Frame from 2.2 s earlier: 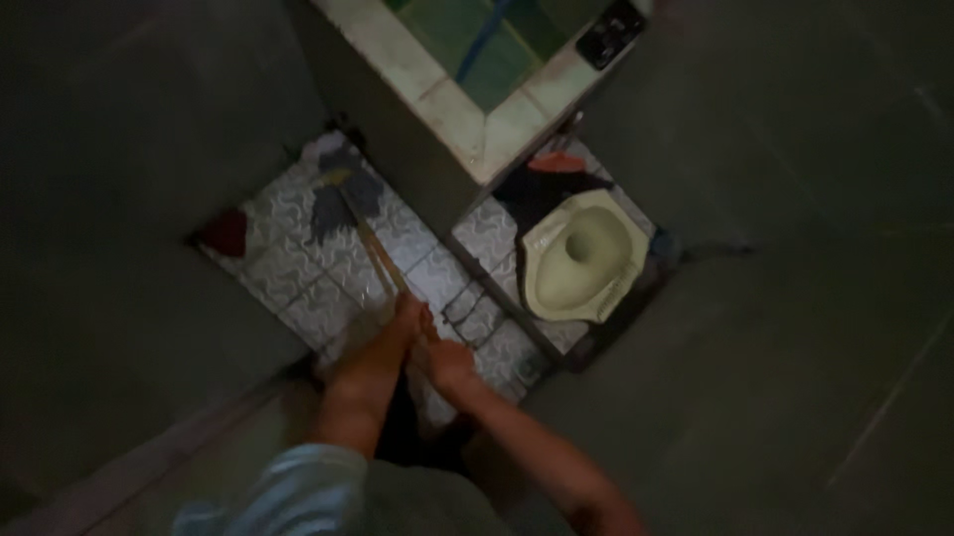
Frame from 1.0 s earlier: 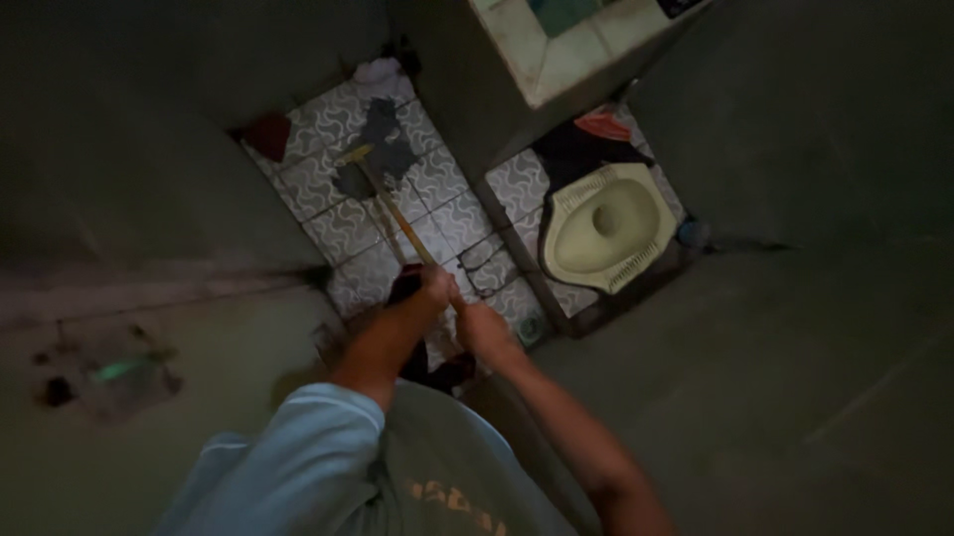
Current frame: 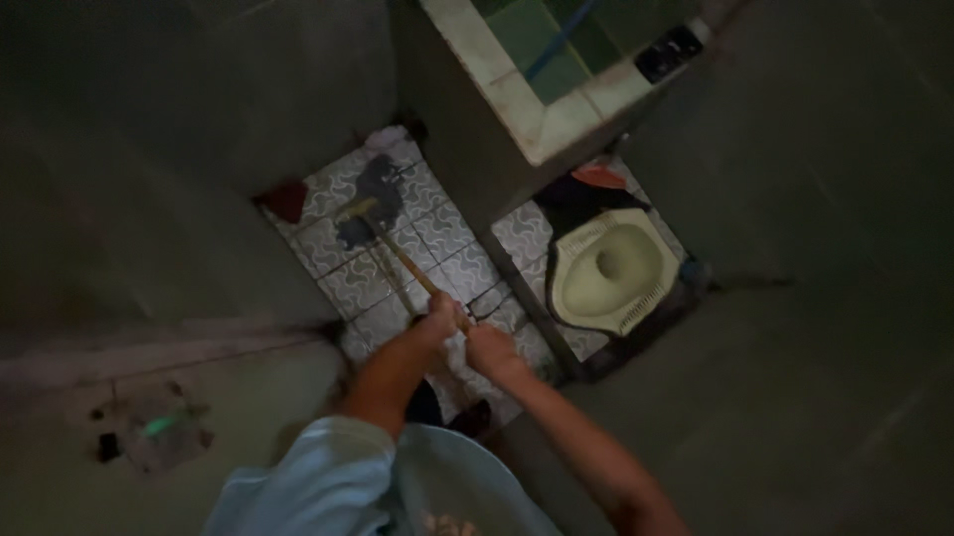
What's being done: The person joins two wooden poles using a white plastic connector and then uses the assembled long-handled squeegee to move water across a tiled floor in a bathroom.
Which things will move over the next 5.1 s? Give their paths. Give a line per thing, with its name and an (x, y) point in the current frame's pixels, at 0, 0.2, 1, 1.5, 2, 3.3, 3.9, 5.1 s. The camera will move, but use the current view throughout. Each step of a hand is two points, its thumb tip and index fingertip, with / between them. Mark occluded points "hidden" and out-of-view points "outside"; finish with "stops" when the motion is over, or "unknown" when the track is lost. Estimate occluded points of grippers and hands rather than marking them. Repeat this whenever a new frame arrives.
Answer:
wooden-handled mop with grey cloth head: (407, 264) (436, 284) (425, 304) (384, 256) (370, 254) (406, 270) (372, 268) (394, 265)
left hand: (445, 281)/(455, 292) (476, 302)/(488, 313) (450, 323)/(469, 334) (414, 285)/(425, 293) (400, 287)/(409, 295) (441, 282)/(444, 291) (414, 297)/(418, 305) (432, 294)/(438, 302)
right hand: (476, 344)/(477, 341) (511, 366)/(511, 360) (485, 399)/(477, 366) (443, 354)/(436, 319) (426, 357)/(417, 312) (466, 344)/(470, 345) (429, 364)/(429, 325) (452, 358)/(450, 317)

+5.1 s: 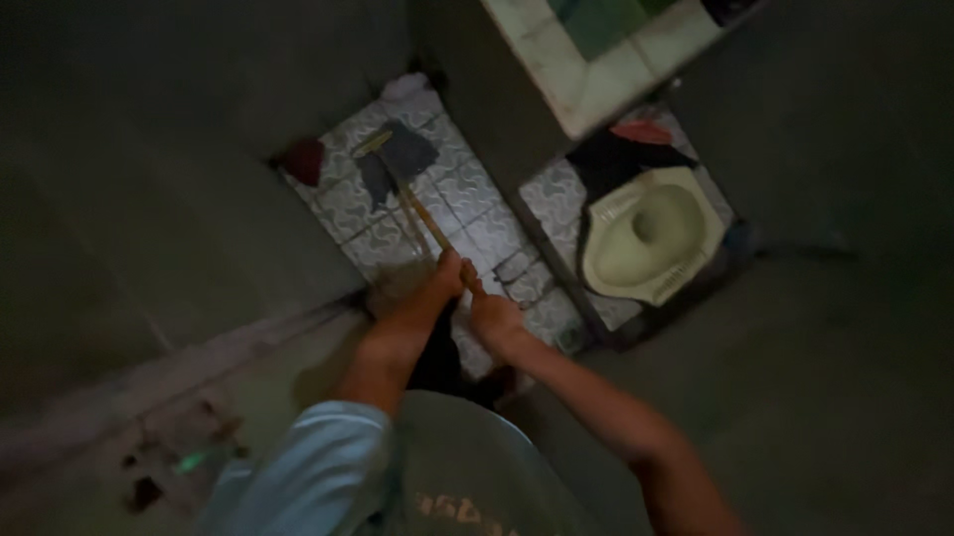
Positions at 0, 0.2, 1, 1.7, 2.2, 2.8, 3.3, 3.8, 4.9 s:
wooden-handled mop with grey cloth head: (422, 213) (420, 203) (430, 237) (460, 239) (458, 221) (491, 213) (460, 213) (463, 205) (517, 232)
left hand: (459, 246)/(466, 255) (455, 242)/(462, 251) (465, 256)/(470, 269) (497, 288)/(506, 280) (492, 262)/(492, 261) (531, 268)/(532, 258) (478, 250)/(482, 246) (491, 241)/(489, 238) (568, 260)/(544, 266)
right hand: (480, 312)/(480, 269) (477, 305)/(469, 267) (500, 318)/(500, 311) (521, 311)/(518, 302) (525, 293)/(525, 286) (574, 298)/(580, 287) (521, 286)/(512, 261) (533, 252)/(527, 256) (589, 272)/(593, 289)

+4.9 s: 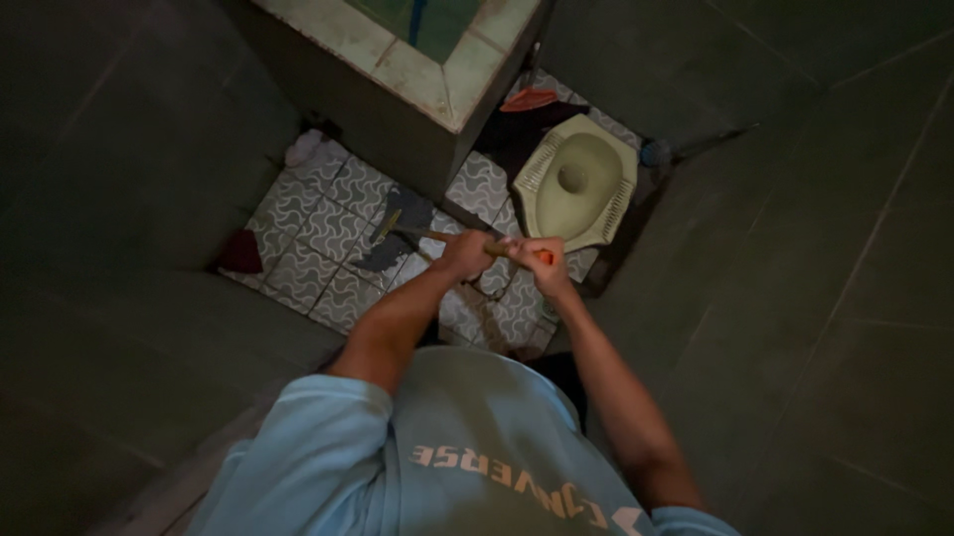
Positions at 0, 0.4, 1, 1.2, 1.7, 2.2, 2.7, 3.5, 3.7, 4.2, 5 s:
wooden-handled mop with grey cloth head: (440, 237) (429, 238) (410, 263) (427, 266) (440, 250) (397, 244) (403, 234) (416, 233) (370, 213) (359, 197) (353, 193)
left hand: (504, 244)/(486, 259) (491, 235)/(473, 251) (468, 269)/(468, 267) (479, 281)/(483, 275) (487, 277)/(492, 272) (455, 256)/(446, 259) (456, 261)/(455, 254) (466, 263)/(459, 248) (428, 228)/(422, 227) (410, 220)/(410, 222) (412, 221)/(412, 218)
right hand: (514, 251)/(526, 265) (506, 255)/(524, 262) (502, 250)/(505, 261) (511, 267)/(521, 284) (517, 279)/(533, 290) (463, 264)/(478, 279) (490, 268)/(489, 272) (496, 261)/(511, 272) (440, 221)/(458, 234) (434, 215)/(450, 223) (448, 193)/(442, 212)

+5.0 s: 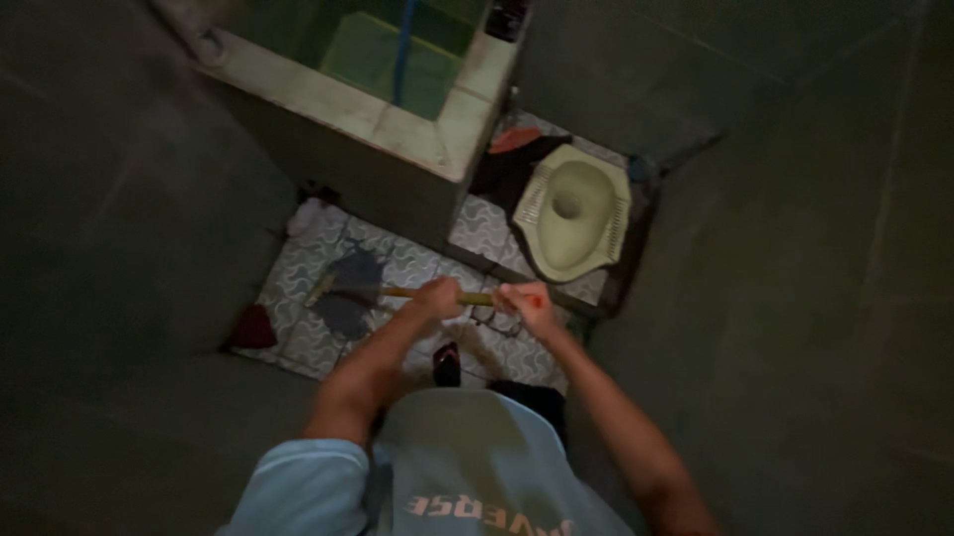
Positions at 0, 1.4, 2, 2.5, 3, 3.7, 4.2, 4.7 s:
wooden-handled mop with grey cloth head: (402, 293) (401, 280) (390, 279) (344, 267) (364, 277) (379, 283) (324, 274) (329, 270)
left hand: (458, 307)/(456, 303) (461, 293)/(458, 294) (448, 288)/(446, 288) (404, 273)/(399, 272) (417, 294)/(421, 289) (439, 294)/(434, 294) (390, 274)/(371, 279) (393, 283)/(391, 286)
right hand: (506, 286)/(500, 304) (490, 283)/(498, 295) (478, 284)/(482, 290) (409, 280)/(422, 284) (442, 299)/(454, 305) (445, 288)/(463, 295) (376, 283)/(387, 288) (402, 297)/(413, 304)

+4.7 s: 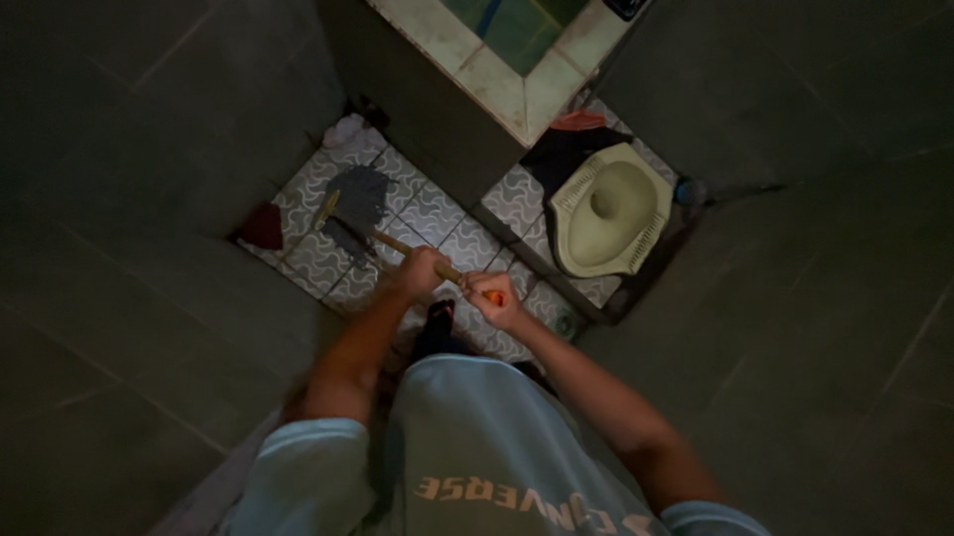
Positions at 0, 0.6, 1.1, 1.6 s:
wooden-handled mop with grey cloth head: (394, 243) (431, 267) (441, 257) (394, 240)
left hand: (447, 267)/(444, 269) (469, 289)/(470, 274) (479, 283)/(476, 278) (427, 265)/(427, 259)
right hand: (468, 293)/(477, 302) (522, 320)/(531, 328) (542, 323)/(546, 334) (459, 295)/(464, 299)

